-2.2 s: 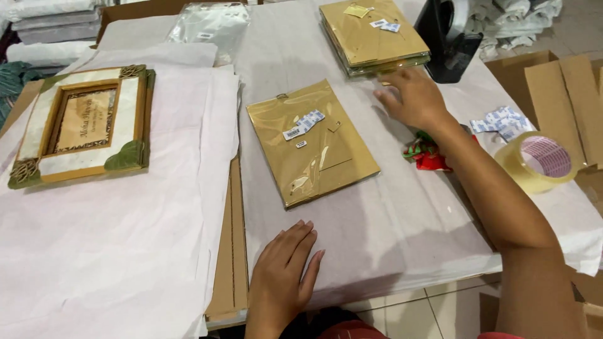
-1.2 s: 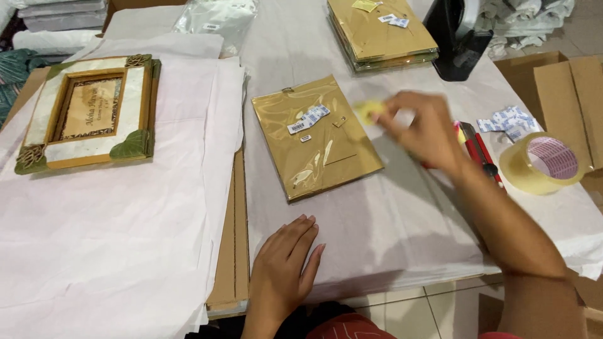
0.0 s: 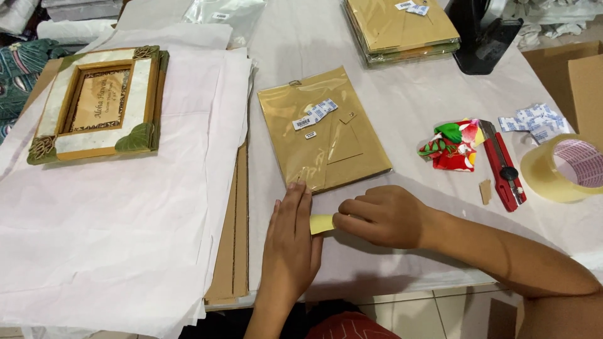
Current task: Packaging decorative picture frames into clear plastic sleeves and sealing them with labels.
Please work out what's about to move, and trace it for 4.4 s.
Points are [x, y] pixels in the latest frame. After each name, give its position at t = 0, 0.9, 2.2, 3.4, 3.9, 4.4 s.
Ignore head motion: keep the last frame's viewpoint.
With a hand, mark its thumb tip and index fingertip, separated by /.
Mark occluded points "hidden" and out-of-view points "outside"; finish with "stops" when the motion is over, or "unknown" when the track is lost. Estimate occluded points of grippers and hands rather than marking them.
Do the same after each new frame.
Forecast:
picture frame in clear plastic sleeve: [324, 128] [324, 128] [324, 128] [320, 139] [317, 135] [328, 134]
small yellow paper label: [322, 223] [333, 194] [338, 176] [305, 168] [286, 151] [292, 144]
left hand: [314, 227]/[310, 190] [319, 219]/[310, 185] [326, 217]/[319, 185] [331, 219]/[318, 182] [337, 229]/[324, 194] [332, 233]/[313, 194]
right hand: [343, 213]/[343, 219] [341, 205]/[346, 210] [358, 185]/[342, 170] [322, 209]/[310, 175] [310, 211]/[291, 158] [335, 187]/[301, 150]

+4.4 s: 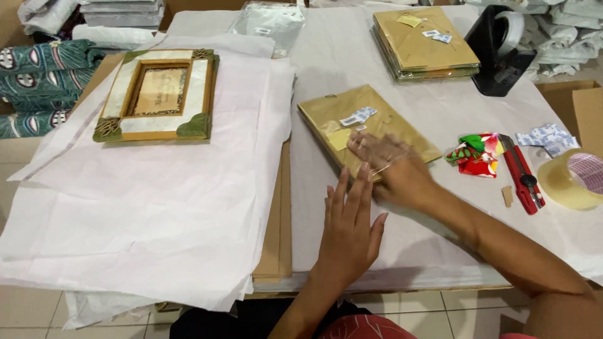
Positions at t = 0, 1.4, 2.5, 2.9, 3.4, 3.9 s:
picture frame in clear plastic sleeve: [368, 135] [396, 108] [364, 138] [373, 136] stops
left hand: [382, 215]/[371, 177] [369, 216]/[367, 191] [357, 201]/[350, 186] [355, 197]/[357, 179] [354, 200]/[346, 181] [349, 200]/[352, 192]
right hand: [375, 181]/[350, 144] [397, 106]/[401, 90] [359, 194]/[349, 165] [371, 188]/[369, 186] [371, 195]/[367, 176] [365, 192]/[359, 183]

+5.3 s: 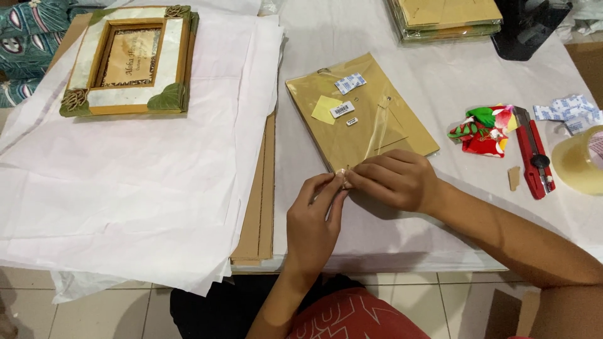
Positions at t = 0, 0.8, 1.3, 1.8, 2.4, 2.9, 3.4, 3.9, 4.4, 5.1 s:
left hand: [344, 191]/[343, 176] [336, 188]/[341, 180] [338, 196]/[345, 179] [354, 189]/[354, 174] [352, 179]/[357, 167] [347, 187]/[355, 181] [333, 196]/[350, 183] [337, 189]/[347, 184] [348, 187]/[350, 189] [345, 189]/[349, 188]
right hand: [350, 180]/[352, 177] [346, 194]/[346, 191] [350, 187]/[349, 188] [397, 174]/[396, 155] [376, 174]/[374, 168] [366, 185]/[370, 184] [376, 176]/[396, 177] outside outside outside

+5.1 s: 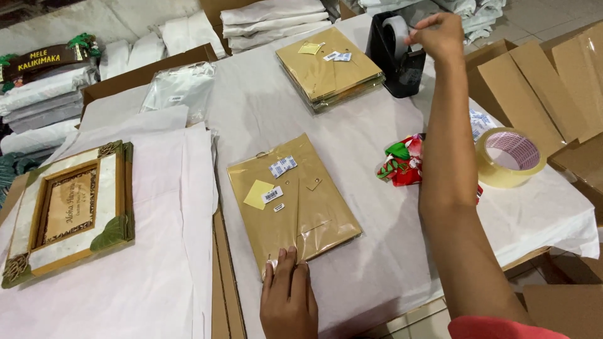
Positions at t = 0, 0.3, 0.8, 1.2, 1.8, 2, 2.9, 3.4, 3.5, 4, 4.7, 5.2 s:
picture frame in clear plastic sleeve: [293, 202] [294, 200] [294, 200] [294, 200] [292, 200] [291, 201] [291, 200] [292, 201] [292, 201] [294, 201] [294, 206] [281, 207]
strip of clear tape: [404, 39] [408, 44] [414, 58] [412, 63] [410, 65] [409, 66] [409, 67] [413, 66] [413, 67] [410, 67] [364, 137] [288, 251]
right hand: [412, 36]/[418, 28] [419, 38]/[422, 35] [423, 53]/[430, 58] [416, 58]/[427, 64] [412, 58]/[435, 58] [416, 61]/[432, 59] [415, 69]/[433, 60] [414, 59]/[437, 62] [417, 62]/[435, 68] [417, 61]/[431, 62] [465, 72]/[481, 66] [288, 249]/[288, 247]

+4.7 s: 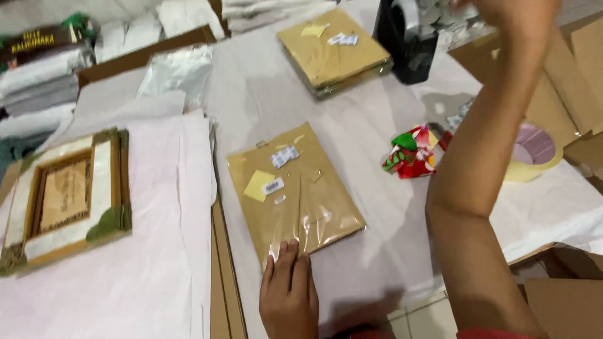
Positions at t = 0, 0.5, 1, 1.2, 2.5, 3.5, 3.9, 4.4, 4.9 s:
picture frame in clear plastic sleeve: [295, 194] [282, 195] [285, 196] [287, 197] [296, 207] [288, 194] stops
small yellow paper label: [259, 186] [259, 186] [259, 186] [259, 186] [253, 194] [246, 193] stops
strip of clear tape: [369, 122] [288, 242] [286, 232] [283, 233] hidden hidden hidden hidden hidden
left hand: [303, 261]/[307, 259] [299, 260]/[304, 249] [300, 257]/[306, 251] [297, 255]/[303, 248] [295, 258]/[310, 247] [295, 239]/[303, 234] [306, 235]/[312, 235] stops
right hand: [479, 53]/[497, 47] [288, 240]/[289, 237] [318, 263]/[278, 226] [311, 253]/[276, 228] [372, 237]/[378, 255] [327, 220]/[341, 208] [325, 213]/[313, 217] [333, 216]/[314, 212] [333, 216]/[311, 216]

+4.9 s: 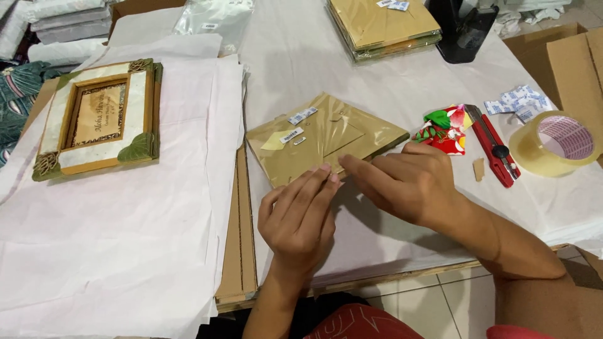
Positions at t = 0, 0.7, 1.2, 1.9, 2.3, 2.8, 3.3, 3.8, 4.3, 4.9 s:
picture frame in clear plastic sleeve: [325, 140] [324, 143] [351, 77] outside outside outside outside stops
left hand: [336, 179]/[341, 177] [339, 225]/[330, 206] [356, 236]/[348, 225] [359, 236]/[351, 229] [357, 240]/[348, 229] [357, 237]/[348, 224] [357, 234]/[348, 223] [368, 245]/[361, 230] unknown
right hand: [362, 166]/[341, 163] [353, 156]/[342, 153] [410, 71]/[405, 81] outside [416, 2]/outside outside outside [331, 191]/[310, 178] [335, 251]/[379, 245] unknown

